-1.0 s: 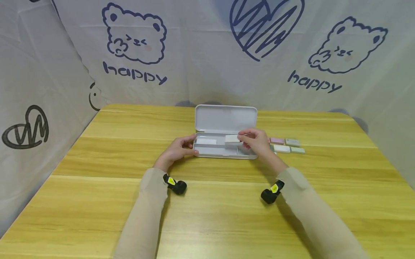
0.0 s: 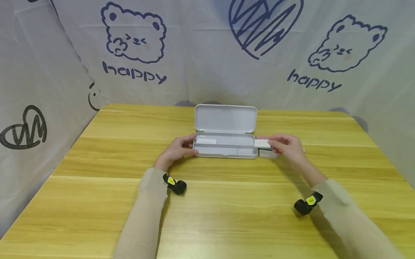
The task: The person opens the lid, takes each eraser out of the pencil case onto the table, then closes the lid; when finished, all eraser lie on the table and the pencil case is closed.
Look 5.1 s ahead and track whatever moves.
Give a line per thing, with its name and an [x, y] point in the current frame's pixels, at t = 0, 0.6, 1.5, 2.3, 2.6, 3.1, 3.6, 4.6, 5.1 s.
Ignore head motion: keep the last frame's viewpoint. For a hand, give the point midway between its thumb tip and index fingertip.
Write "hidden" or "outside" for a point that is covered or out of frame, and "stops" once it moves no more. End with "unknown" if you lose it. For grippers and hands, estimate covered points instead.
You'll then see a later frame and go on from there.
small white eraser: [262, 144] [279, 147] [285, 153] stops
right hand: [264, 140] [280, 144] [285, 150] [285, 153] [284, 152] [278, 144] [266, 139] [234, 132] [219, 135]

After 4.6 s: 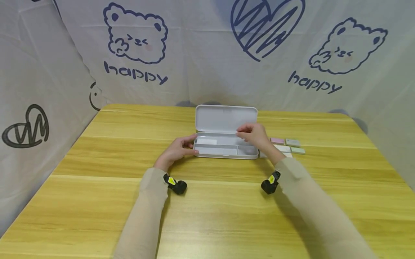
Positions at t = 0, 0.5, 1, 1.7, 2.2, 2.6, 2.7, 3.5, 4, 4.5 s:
long white eraser: [207, 141] [207, 141] [207, 141] [207, 141] [206, 141] [207, 140] [207, 140] [211, 139] [221, 139] [233, 140]
right hand: [234, 132] [220, 136] [214, 140] [213, 139] [212, 139] [212, 137] [212, 137] [217, 135] [227, 135] [239, 136]

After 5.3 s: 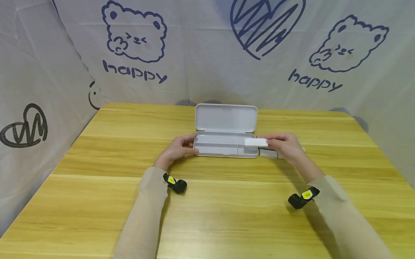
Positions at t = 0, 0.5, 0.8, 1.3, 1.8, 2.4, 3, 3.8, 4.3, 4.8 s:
long white eraser: [256, 142] [275, 147] [287, 150] [306, 149] [307, 154] stops
right hand: [259, 139] [279, 144] [292, 146] [310, 146] [310, 150] [304, 155] [305, 151] [286, 138] [269, 130] [255, 124]

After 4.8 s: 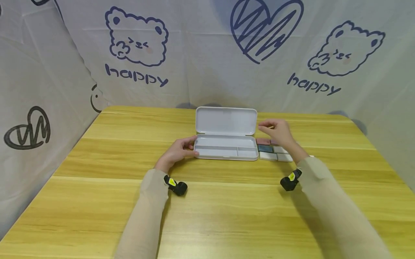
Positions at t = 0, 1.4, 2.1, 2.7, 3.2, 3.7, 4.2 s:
white pencil case with hinged lid: [226, 134] [226, 134] [226, 134] [227, 133] [226, 136] [226, 143] [226, 145]
right hand: [255, 127] [232, 115] [229, 115] [228, 117] [230, 117] [230, 129] [230, 141]

